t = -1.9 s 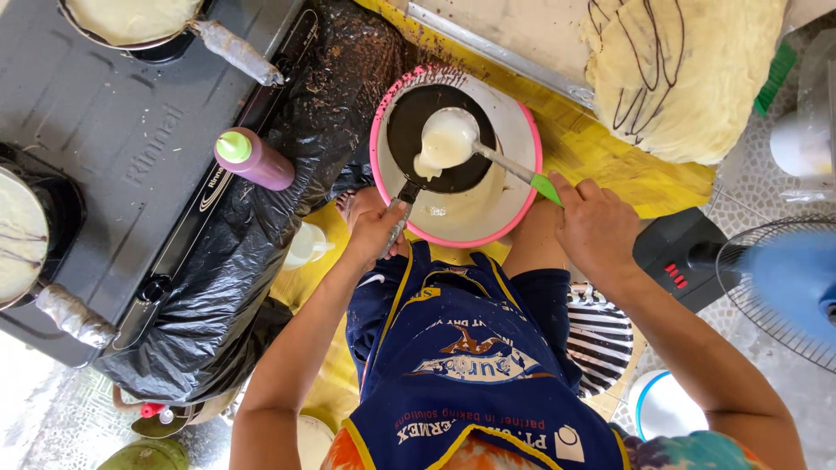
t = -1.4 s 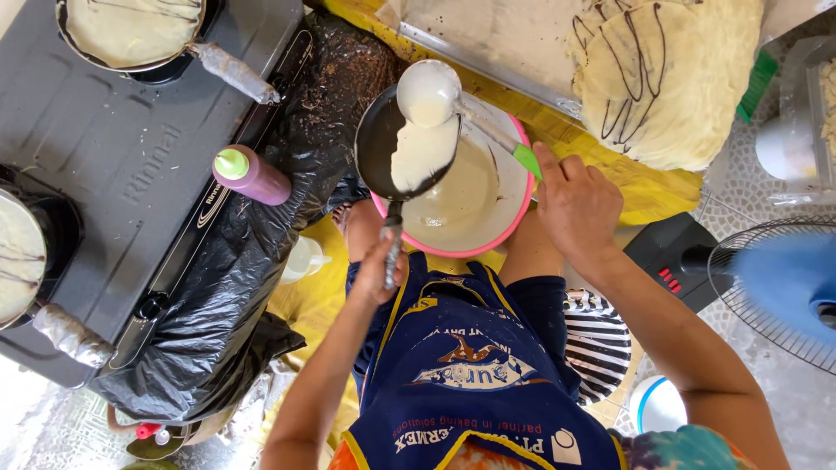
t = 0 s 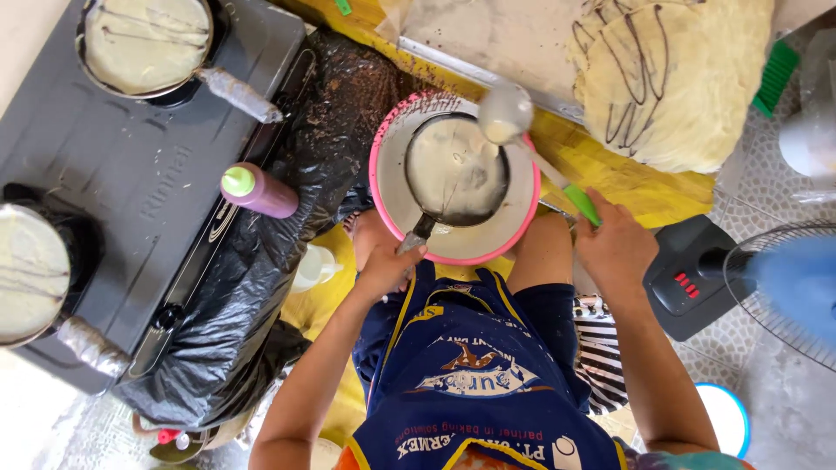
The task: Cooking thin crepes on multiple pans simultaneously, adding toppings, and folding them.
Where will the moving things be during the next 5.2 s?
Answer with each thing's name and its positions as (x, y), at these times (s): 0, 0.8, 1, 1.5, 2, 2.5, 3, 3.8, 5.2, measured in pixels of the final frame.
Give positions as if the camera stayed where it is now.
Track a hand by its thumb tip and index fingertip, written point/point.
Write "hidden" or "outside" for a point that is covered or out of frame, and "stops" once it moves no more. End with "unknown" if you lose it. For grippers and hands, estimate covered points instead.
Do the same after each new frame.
small frying pan with wrapped handle: (456, 170) (459, 173) (451, 159) (429, 152) (189, 10) (147, 29) (150, 59) stops
small frying pan with wrapped handle: (146, 39) (146, 39) (146, 39) (130, 22) outside (557, 100) (673, 46) (329, 72) (485, 206)
metal ladle with green handle: (539, 162) (502, 229) stops
purple squeeze bottle with green cap: (261, 192) (261, 192) (261, 192) (261, 192) (261, 192) (261, 192) (261, 192) (261, 192) (564, 212)
left hand: (425, 248)/(417, 265) (391, 248)/(389, 246) (394, 237)/(389, 239) (412, 237)/(403, 249) (263, 95)/(281, 111) (197, 80)/(235, 90) (209, 130)/(268, 106) (449, 226)/(442, 210) (462, 298)/(451, 312)
right hand: (582, 220)/(591, 193) (519, 230)/(523, 216) (415, 157)/(411, 134) (223, 79)/(224, 107) (498, 82)/(472, 92) (614, 219)/(580, 210) (698, 160)/(717, 123) (456, 200)/(420, 214) (541, 227)/(564, 194)

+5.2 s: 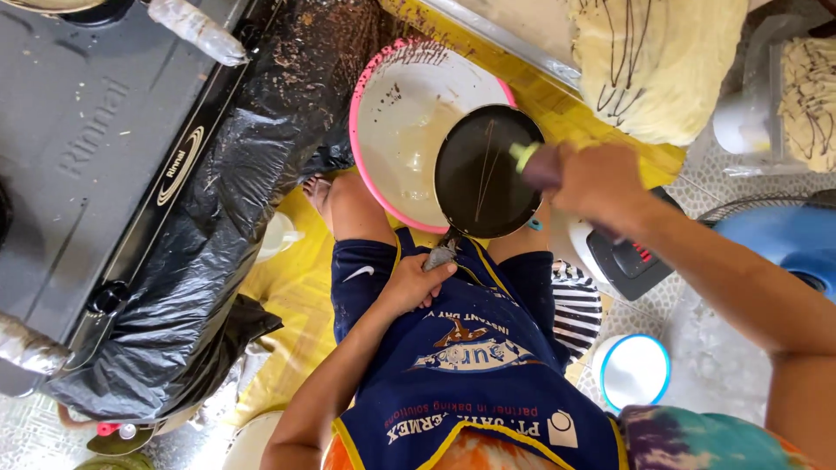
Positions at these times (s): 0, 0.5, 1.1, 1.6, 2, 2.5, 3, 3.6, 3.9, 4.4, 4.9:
small frying pan with wrapped handle: (491, 171) (344, 110) (102, 185) (389, 136) (409, 152) (432, 137) (447, 118) (425, 102) (460, 79) (494, 154) (472, 139)
metal ladle with green handle: (534, 225) (534, 225) (534, 225) (504, 163) (516, 172) (542, 175) (547, 154) (562, 120) (553, 145) (564, 147) (596, 141)
purple squeeze bottle with green cap: (568, 180) (490, 130) (249, 123) stops
left hand: (454, 267)/(440, 281) (365, 259)/(361, 272) (281, 310)/(273, 295) (381, 263)/(376, 279) (381, 260)/(376, 280) (378, 221)/(355, 234) (403, 193)/(398, 219) (407, 212)/(417, 227) (430, 188)/(434, 210) (440, 216)/(425, 239) (418, 225)/(402, 236)
right hand: (544, 196)/(567, 161) (470, 144)/(492, 86) (335, 158)/(341, 121) (519, 187)/(521, 181) (525, 196)/(528, 180) (577, 207)/(571, 183) (571, 207)/(567, 172) (583, 186)/(576, 149) (585, 205)/(573, 170) (562, 205)/(565, 171) (597, 200)/(606, 173)

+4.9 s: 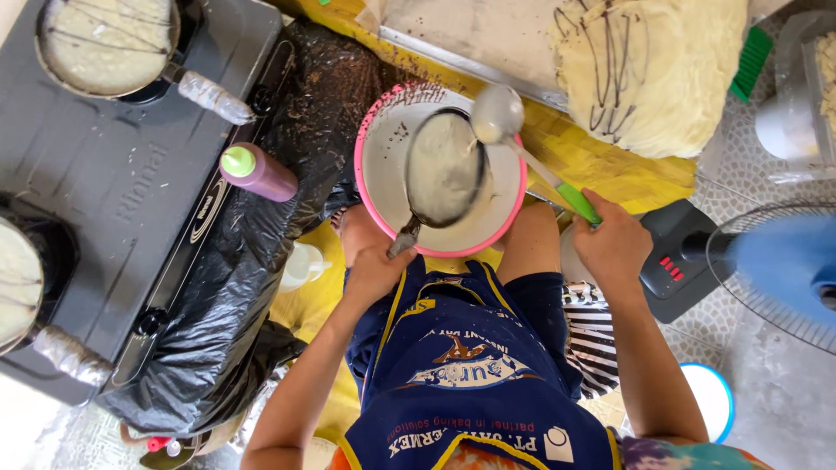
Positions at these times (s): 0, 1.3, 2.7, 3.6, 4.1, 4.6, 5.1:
small frying pan with wrapped handle: (444, 168) (429, 179) outside (11, 280) stops
small frying pan with wrapped handle: (14, 285) (14, 285) (285, 154) (640, 46) (303, 86) (286, 136) (340, 166)
metal ladle with green handle: (533, 162) (502, 216) stops
left hand: (411, 250)/(398, 261) (404, 245)/(394, 251) (66, 337)/(102, 334) (284, 286)/(320, 297) (422, 236)/(386, 195) (365, 262)/(362, 248) (371, 268)/(371, 278)
right hand: (579, 216)/(587, 190) (371, 253)/(365, 246) (375, 252)/(351, 249) (665, 158)/(691, 120) (409, 253)/(423, 209) (403, 240)/(392, 236) (646, 30)/(649, 18)

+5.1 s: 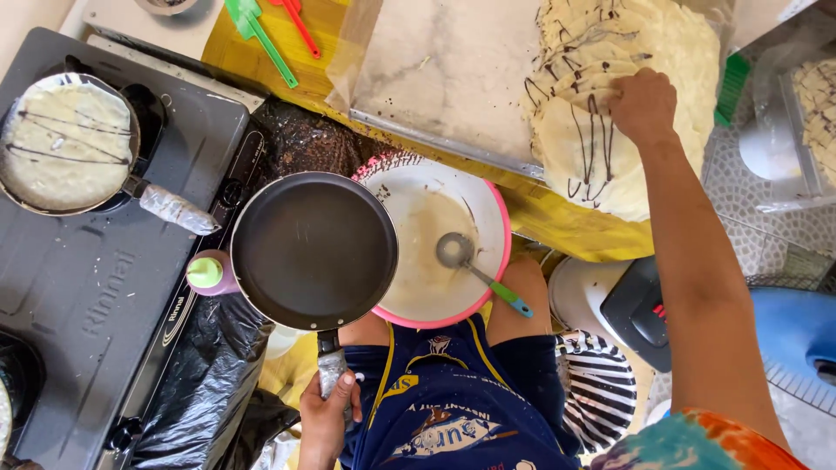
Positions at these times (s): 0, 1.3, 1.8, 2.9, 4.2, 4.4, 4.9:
small frying pan with wrapped handle: (315, 251) (309, 310) (430, 296) (56, 430) (340, 283) (358, 266) (390, 261)
metal ladle with green handle: (483, 277) (483, 277) (483, 277) (483, 277) (489, 276) (489, 276) (450, 283)
purple squeeze bottle with green cap: (212, 273) (425, 302) (495, 316) (206, 305) stops
left hand: (349, 373)/(351, 379) (350, 404)/(347, 414) (428, 377)/(420, 385) outside (348, 377)/(340, 395) (350, 356)/(329, 368) (370, 322)/(368, 345)
right hand: (613, 99)/(615, 87) (388, 318)/(397, 272) (490, 338)/(503, 300) (271, 314)/(271, 262) (533, 298)/(528, 280) (547, 305)/(536, 276) (523, 331)/(505, 297)

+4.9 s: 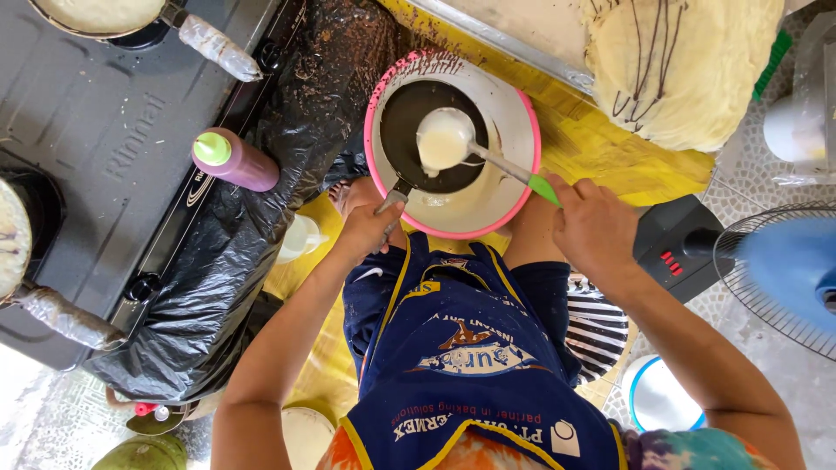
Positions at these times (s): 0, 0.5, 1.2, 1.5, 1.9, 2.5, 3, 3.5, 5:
small frying pan with wrapped handle: (434, 136) (404, 129) (461, 136) (478, 158) (463, 144) (501, 146) (479, 150) (455, 140) (427, 164)
metal ladle with green handle: (495, 159) (486, 106) (496, 138) (504, 161) (544, 136) (510, 204) stops
left hand: (401, 204)/(394, 229) (377, 214)/(387, 233) (425, 198)/(423, 225) (435, 230)/(425, 244) (425, 237)/(413, 250) (409, 208)/(389, 203) (409, 219)/(387, 228) (391, 217)/(379, 225) (428, 268)/(417, 277)
right hand: (561, 213)/(550, 176) (555, 170)/(542, 131) (557, 211)/(549, 161) (560, 218)/(556, 181) (594, 209)/(598, 168) (526, 218)/(540, 217) (536, 242)/(561, 216) (530, 248)/(559, 220) (549, 235)/(571, 218)

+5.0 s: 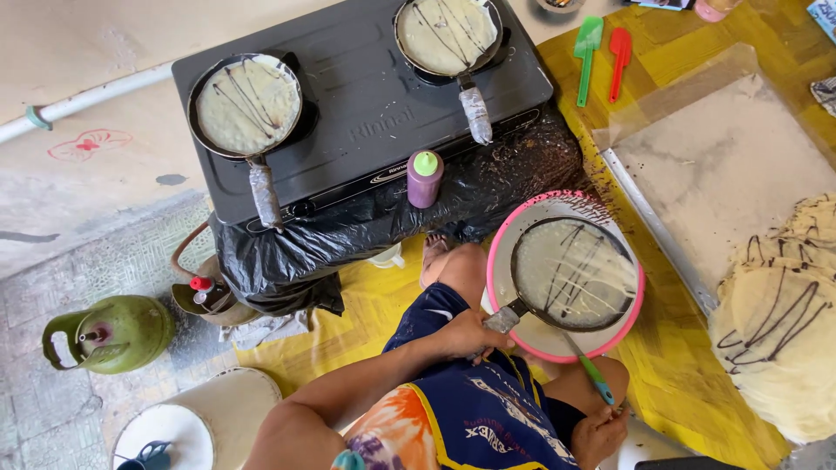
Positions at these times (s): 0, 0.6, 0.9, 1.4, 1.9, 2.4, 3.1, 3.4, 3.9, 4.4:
small frying pan with wrapped handle: (447, 30) (447, 30) (447, 30) (447, 30) outside (691, 250) (827, 335) outside (688, 178) (393, 129)
small frying pan with wrapped handle: (573, 273) (555, 271) (533, 259) (516, 249) (517, 80) (458, 29) stops
left hand: (510, 344)/(493, 346) (498, 343)/(485, 343) (486, 333)/(474, 334) (474, 327)/(462, 329) (491, 157)/(490, 176) (463, 86)/(467, 109) (503, 239)/(524, 272) (529, 270)/(532, 290) (604, 332)/(605, 291) (399, 270)/(396, 269)
right hand: (608, 399)/(635, 400) (606, 400)/(634, 400) (644, 341)/(657, 328) (485, 86)/(471, 106) (604, 135)/(581, 129) (670, 366)/(646, 357) (769, 441)/(821, 425) (823, 445)/outside (647, 315)/(619, 311) (450, 215)/(485, 173)

